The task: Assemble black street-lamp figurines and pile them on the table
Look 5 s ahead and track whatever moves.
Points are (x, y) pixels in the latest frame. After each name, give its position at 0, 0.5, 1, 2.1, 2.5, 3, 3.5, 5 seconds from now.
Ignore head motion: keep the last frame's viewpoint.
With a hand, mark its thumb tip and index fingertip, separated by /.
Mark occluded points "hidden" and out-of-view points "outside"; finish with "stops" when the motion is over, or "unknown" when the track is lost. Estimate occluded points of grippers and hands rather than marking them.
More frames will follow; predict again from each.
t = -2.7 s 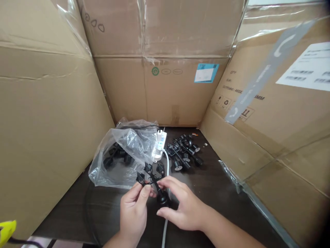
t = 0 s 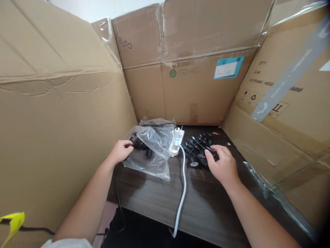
black three-lantern street-lamp figurine: (135, 141) (155, 165) (177, 174) (175, 175) (176, 176) (177, 176) (162, 169) (211, 144)
left hand: (133, 147)/(135, 146) (156, 167)/(159, 172) (178, 178)/(181, 185) (178, 180)/(180, 190) (177, 184)/(182, 192) (176, 185)/(182, 187) (164, 168)/(164, 168) (154, 161)/(154, 172)
right hand: (208, 150)/(209, 147) (188, 168)/(186, 164) (181, 179)/(180, 189) (174, 180)/(183, 190) (179, 181)/(181, 190) (180, 182)/(183, 192) (174, 191)/(173, 177) (217, 150)/(218, 146)

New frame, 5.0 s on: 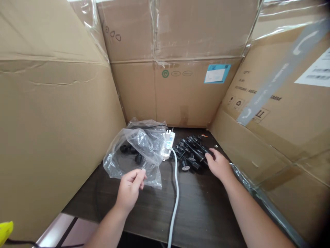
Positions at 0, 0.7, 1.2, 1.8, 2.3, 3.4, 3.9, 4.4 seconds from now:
black three-lantern street-lamp figurine: hidden hidden hidden (136, 147) (125, 152) (170, 185) stops
left hand: (145, 169)/(145, 182) (143, 149)/(139, 150) (141, 145)/(141, 145) (142, 152)/(141, 147) (129, 160)/(131, 157) (173, 187)/(174, 190) (170, 187)/(171, 189) (170, 186)/(170, 191)
right hand: (207, 153)/(208, 149) (208, 150)/(210, 148) (207, 151)/(208, 148) (206, 151)/(207, 149) (207, 151)/(208, 149) (175, 188)/(177, 196) (173, 185)/(175, 195) (174, 185)/(173, 193)

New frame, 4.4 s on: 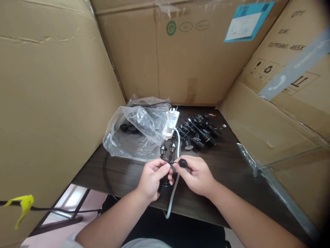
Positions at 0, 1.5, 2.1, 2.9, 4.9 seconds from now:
black three-lantern street-lamp figurine: (170, 163) (171, 164) (169, 164) (172, 167) (167, 157)
right hand: (175, 164)/(174, 171) (173, 163)/(176, 169) (175, 164)/(174, 168) (174, 164)/(180, 172) (173, 177)/(168, 166)

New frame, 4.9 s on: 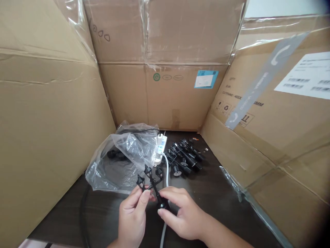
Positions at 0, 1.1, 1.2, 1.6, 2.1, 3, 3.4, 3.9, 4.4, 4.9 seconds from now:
black three-lantern street-lamp figurine: (155, 187) (183, 156) (183, 156) hidden hidden hidden hidden hidden hidden hidden
right hand: (162, 212)/(156, 198) (182, 161)/(183, 156) (183, 163)/(183, 161) (182, 168)/(181, 170) (184, 167)/(184, 169) (160, 199)/(168, 207) (163, 200)/(172, 212) (162, 199)/(167, 210) (159, 197)/(169, 208) (159, 201)/(159, 204)

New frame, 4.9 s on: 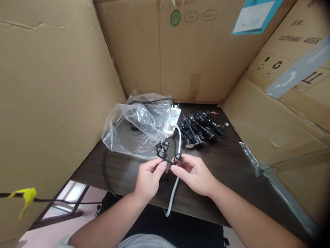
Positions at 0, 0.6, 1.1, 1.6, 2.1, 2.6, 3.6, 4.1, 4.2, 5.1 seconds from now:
black three-lantern street-lamp figurine: (166, 162) (170, 165) (169, 165) (166, 166) (168, 164) (170, 163) (173, 168) stops
left hand: (167, 162)/(169, 168) (171, 167)/(172, 171) (171, 168)/(171, 170) (169, 165)/(171, 170) (170, 166)/(172, 175) (171, 168)/(175, 174) (164, 159)/(167, 162) (167, 162)/(166, 169) (168, 161)/(166, 170) (164, 168)/(167, 172)
right hand: (171, 167)/(172, 169) (173, 164)/(174, 169) (172, 163)/(175, 169) (176, 166)/(171, 166) (172, 163)/(175, 167) (172, 164)/(174, 169) (175, 164)/(180, 170) (176, 164)/(181, 171) (175, 163)/(182, 171) (175, 174)/(174, 166)

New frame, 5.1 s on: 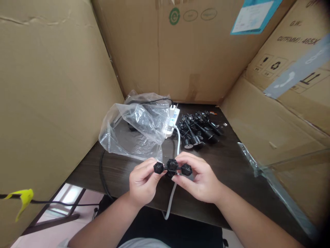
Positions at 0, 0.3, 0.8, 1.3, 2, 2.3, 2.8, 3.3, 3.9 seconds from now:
black three-lantern street-lamp figurine: (172, 168) (161, 158) (210, 123) (209, 126) hidden hidden hidden hidden hidden
black three-lantern street-lamp figurine: hidden hidden hidden hidden hidden (137, 129) (127, 144) (174, 174) (170, 166)
left hand: (163, 170)/(166, 174) (152, 160)/(154, 159) (154, 157)/(153, 151) (142, 147)/(144, 145) (139, 130)/(144, 128) (134, 131)/(142, 129) (116, 146)/(117, 140) (168, 162)/(168, 152) (173, 166)/(173, 168)
right hand: (174, 176)/(173, 168) (170, 181)/(165, 163) (209, 131)/(212, 127) (210, 130)/(211, 130) (207, 133)/(206, 135) (208, 133)/(206, 135) (200, 139)/(199, 138) (180, 167)/(183, 176) (176, 166)/(176, 176)

